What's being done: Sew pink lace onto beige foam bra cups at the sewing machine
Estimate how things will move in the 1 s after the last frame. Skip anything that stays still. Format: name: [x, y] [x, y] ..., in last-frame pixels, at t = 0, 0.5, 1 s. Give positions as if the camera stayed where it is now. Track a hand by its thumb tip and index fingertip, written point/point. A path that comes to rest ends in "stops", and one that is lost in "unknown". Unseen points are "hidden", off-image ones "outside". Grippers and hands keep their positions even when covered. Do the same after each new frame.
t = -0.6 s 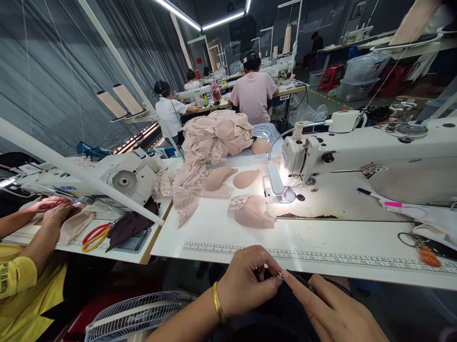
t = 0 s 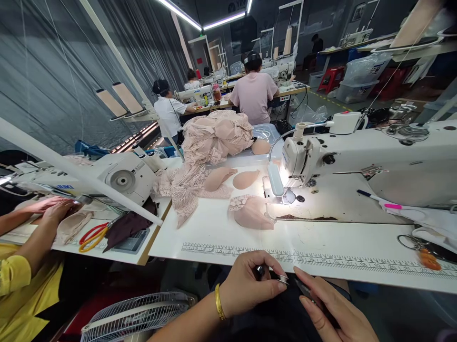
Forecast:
left hand: [290, 291]/[281, 281] [280, 293]/[285, 287] [275, 284]/[286, 283]
right hand: [307, 301]/[295, 269] [310, 302]/[289, 275] [304, 298]/[283, 269]

